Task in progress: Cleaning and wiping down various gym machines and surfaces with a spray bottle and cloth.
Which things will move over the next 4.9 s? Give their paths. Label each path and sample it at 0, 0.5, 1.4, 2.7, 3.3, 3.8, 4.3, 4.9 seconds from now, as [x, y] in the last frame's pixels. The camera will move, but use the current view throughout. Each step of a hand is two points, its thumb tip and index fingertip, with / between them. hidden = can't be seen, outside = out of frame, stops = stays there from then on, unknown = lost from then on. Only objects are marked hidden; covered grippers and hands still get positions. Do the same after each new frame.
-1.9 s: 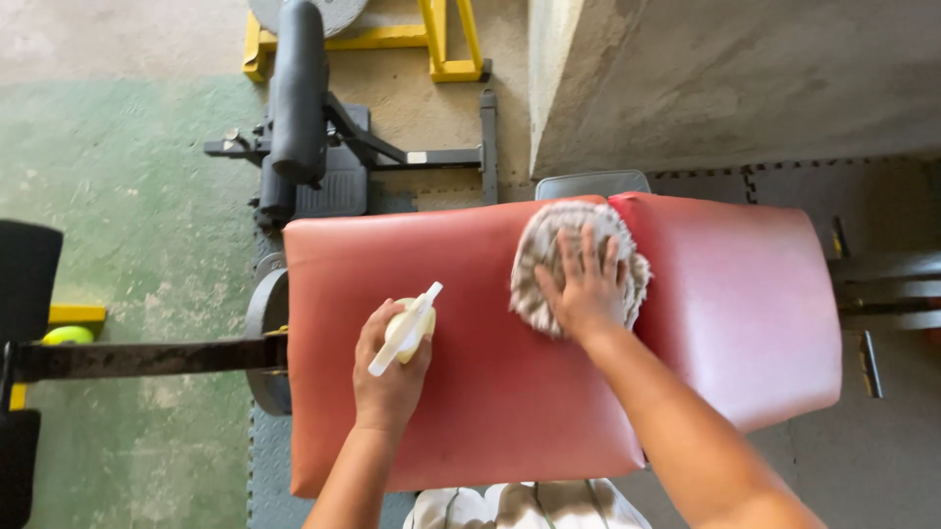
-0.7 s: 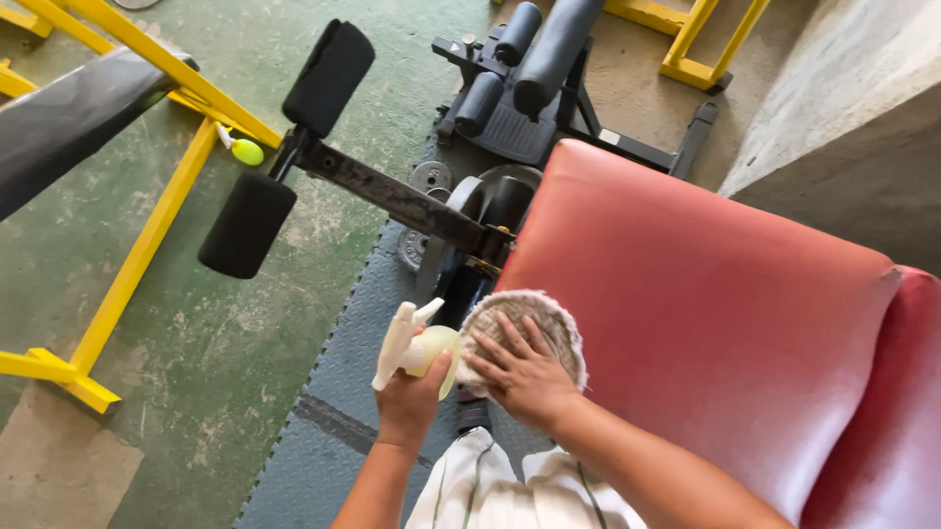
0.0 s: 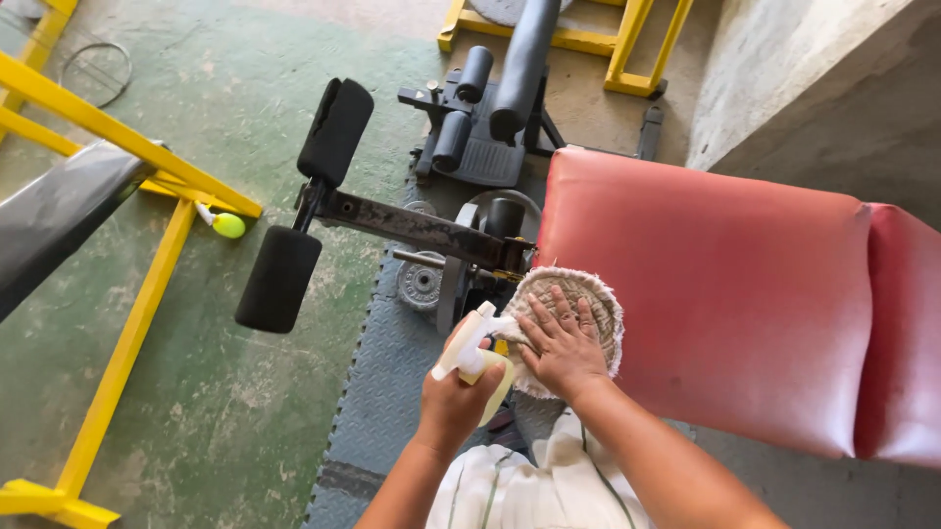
pale yellow spray bottle with white trigger: [476, 360] [490, 344] [604, 286] [496, 386] [476, 416] [560, 426] [641, 452] [721, 511]
round beige cleaning cloth: [563, 331] [565, 284] [770, 242] [721, 358] [538, 358] [692, 385] [800, 413] outside
left hand: [499, 367]/[474, 321] [510, 360]/[497, 319] [631, 298]/[616, 267] [516, 401]/[515, 353] [502, 424]/[488, 372] [579, 447]/[583, 386] [663, 476]/[658, 406] outside/[752, 504]
right hand: [521, 350]/[520, 314] [520, 298]/[525, 266] [735, 218]/[751, 211] [686, 344]/[719, 318] [506, 395]/[492, 378] [662, 416]/[656, 385] [754, 428]/[776, 391] outside

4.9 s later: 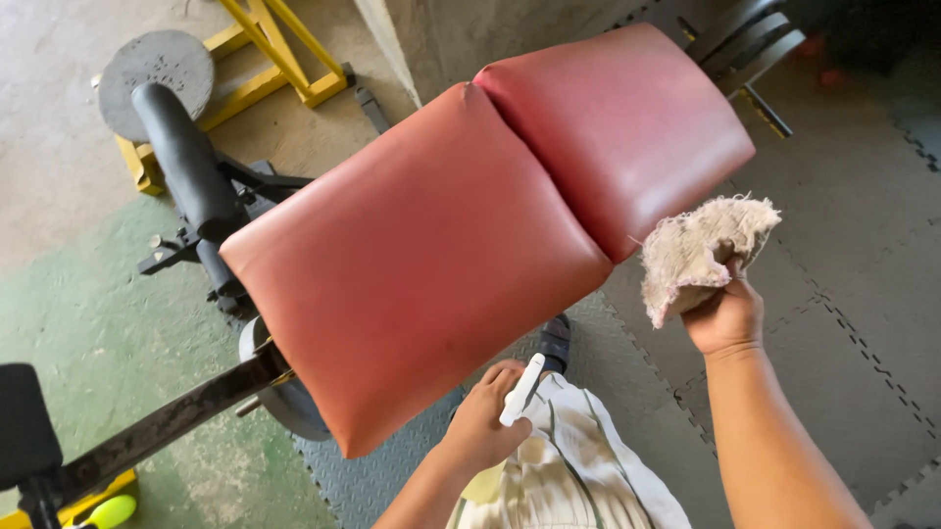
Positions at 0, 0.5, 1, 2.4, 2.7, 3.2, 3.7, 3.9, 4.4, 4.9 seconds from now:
pale yellow spray bottle with white trigger: [515, 404] [564, 369] [552, 327] [397, 431] [326, 502] [261, 518] [298, 414] [342, 372] [402, 297] [415, 235]
round beige cleaning cloth: [704, 254] [729, 250] [644, 263] [525, 316] [473, 361] [351, 397] [451, 282] [472, 262] [490, 234] [455, 166]
left hand: [526, 425]/[535, 376] [577, 381]/[571, 336] [564, 334]/[556, 292] [413, 426]/[394, 377] [346, 489]/[316, 447] [283, 505]/[237, 472] [320, 409]/[287, 359] [364, 370]/[331, 315] [422, 291]/[398, 242] [434, 229]/[409, 182]
right hand: [736, 251]/[707, 228] [765, 249]/[735, 227] [643, 268]/[642, 250] [531, 368]/[493, 351] [494, 391]/[446, 421] [350, 450]/[318, 460] [445, 316]/[419, 285] [458, 292]/[437, 258] [468, 259]/[454, 223] [439, 188]/[424, 155]

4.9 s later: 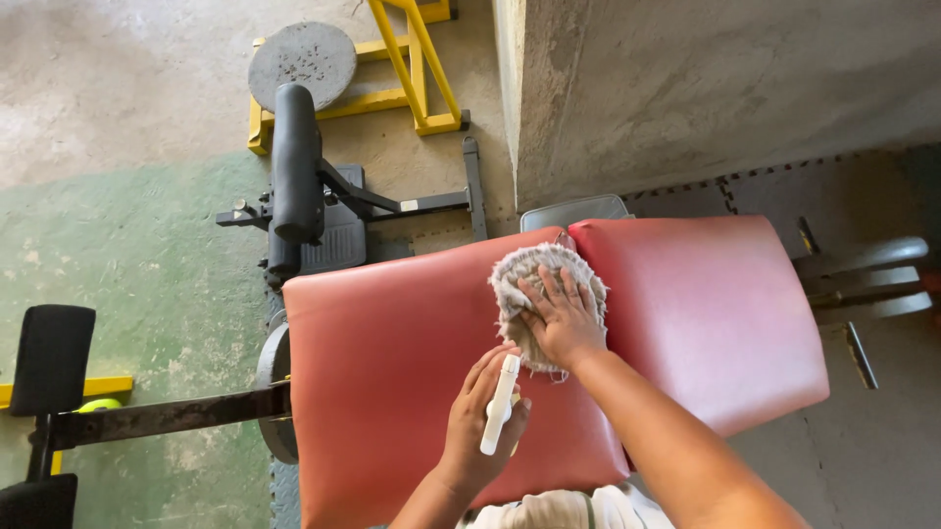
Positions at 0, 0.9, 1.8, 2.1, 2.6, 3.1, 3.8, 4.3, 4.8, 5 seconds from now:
pale yellow spray bottle with white trigger: [501, 407] [538, 367] [582, 367] [588, 368] [593, 373] [609, 391] [616, 417] [627, 438] [623, 428] [621, 426]
round beige cleaning cloth: [547, 304] [564, 285] [637, 310] [618, 236] [630, 241] [665, 351] [744, 442] [764, 441] [733, 412] [679, 378]
left hand: [522, 405]/[515, 351] [560, 368]/[544, 316] [595, 380]/[595, 326] [596, 382]/[599, 329] [603, 388]/[603, 335] [614, 408]/[624, 362] [616, 438]/[620, 403] [616, 462]/[626, 420] [617, 448]/[629, 405] [615, 447]/[629, 405]
right hand: [523, 319]/[521, 282] [568, 295]/[562, 266] [614, 335]/[603, 300] [585, 249]/[591, 210] [596, 264]/[593, 227] [634, 387]/[628, 359] [752, 446]/[762, 428] [772, 443]/[780, 422] [741, 406]/[737, 403] [661, 375]/[693, 363]

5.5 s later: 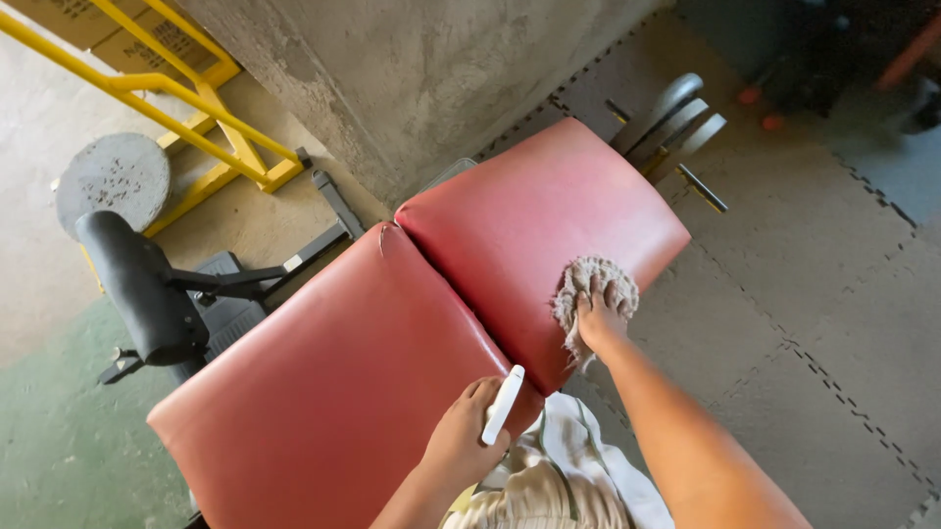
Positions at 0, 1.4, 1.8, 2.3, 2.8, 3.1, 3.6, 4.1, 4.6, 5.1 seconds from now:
pale yellow spray bottle with white trigger: [501, 410] [477, 392] [470, 417] [430, 481] [392, 511] [394, 507] [375, 502] [363, 498] [380, 507] outside
round beige cleaning cloth: [594, 304] [458, 230] [482, 270] [534, 365] [488, 403] [459, 360] [426, 279] [443, 409] [423, 321] [447, 358]
left hand: [502, 432]/[504, 384] [489, 397]/[455, 350] [485, 421]/[456, 374] [443, 480]/[413, 433] [407, 495]/[364, 463] [406, 493]/[367, 454] [390, 486]/[345, 453] [373, 478]/[330, 454] [389, 496]/[350, 460] outside/[330, 491]
right hand: [580, 296]/[596, 279] [429, 253]/[403, 228] [466, 309]/[446, 284] [531, 395]/[514, 384] [485, 463]/[463, 421] [448, 413]/[428, 373] [401, 310]/[384, 279] [454, 480]/[428, 467] [415, 361]/[393, 340] [456, 399]/[431, 383]

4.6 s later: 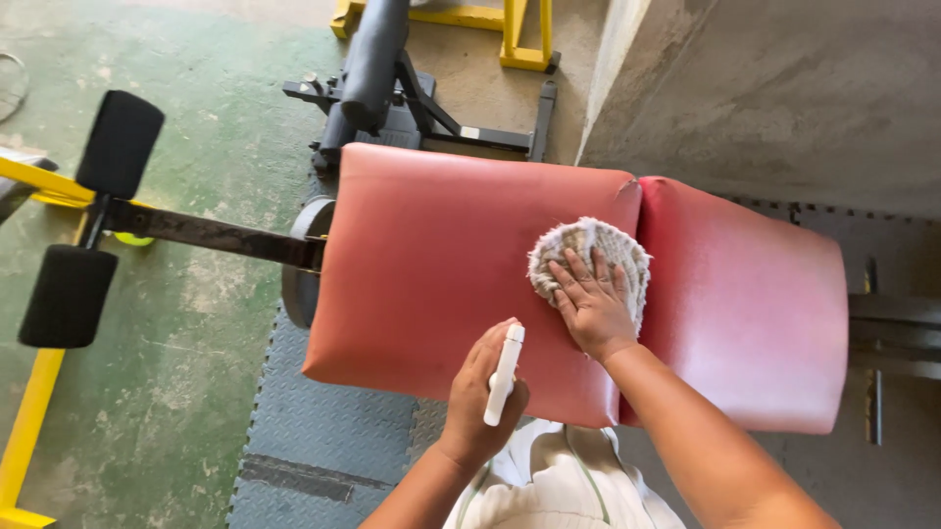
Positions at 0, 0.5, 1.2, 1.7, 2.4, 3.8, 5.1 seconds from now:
pale yellow spray bottle with white trigger: [503, 379] [484, 384] [491, 397] [487, 369] [354, 440] [272, 447] [289, 429]
round beige cleaning cloth: [590, 275] [588, 318] [582, 343] [582, 340] [446, 370] [390, 320] [374, 364]
left hand: [512, 377]/[510, 327] [494, 395]/[496, 336] [498, 409]/[508, 350] [500, 373]/[487, 317] [371, 425]/[326, 395] [289, 444]/[257, 407] [305, 422]/[274, 392]
right hand: [555, 297]/[550, 267] [564, 352]/[557, 323] [556, 373]/[551, 344] [553, 382]/[537, 348] [446, 435]/[411, 422] [355, 366]/[351, 329] [360, 422]/[336, 390]

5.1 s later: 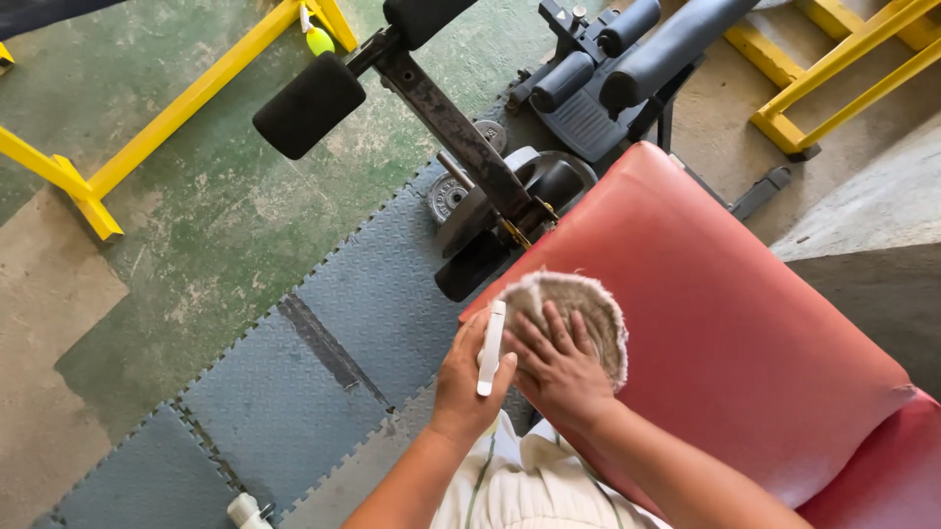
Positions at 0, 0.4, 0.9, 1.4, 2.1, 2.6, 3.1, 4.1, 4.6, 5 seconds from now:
pale yellow spray bottle with white trigger: [490, 351] [481, 358] [451, 362] [444, 364] [442, 373] [398, 373] [276, 310] [361, 303] [401, 303] [377, 303]
round beige cleaning cloth: [563, 332] [614, 266] [535, 306] [528, 325] [533, 345] [506, 328] [374, 269] [472, 268] [518, 242] [478, 303]
left hand: [510, 357]/[490, 308] [497, 367]/[481, 317] [466, 366]/[447, 322] [460, 372]/[441, 323] [456, 385]/[438, 333] [408, 386]/[395, 335] [287, 324]/[271, 273] [368, 316]/[367, 263] [410, 314]/[405, 261] [382, 317]/[380, 266]
right hand: [517, 370]/[512, 329] [560, 285]/[566, 245] [493, 338]/[489, 300] [494, 360]/[479, 332] [499, 385]/[488, 347] [462, 358]/[460, 321] [389, 233]/[373, 237] [440, 302]/[434, 263] [479, 263]/[483, 228] [445, 344]/[429, 314]

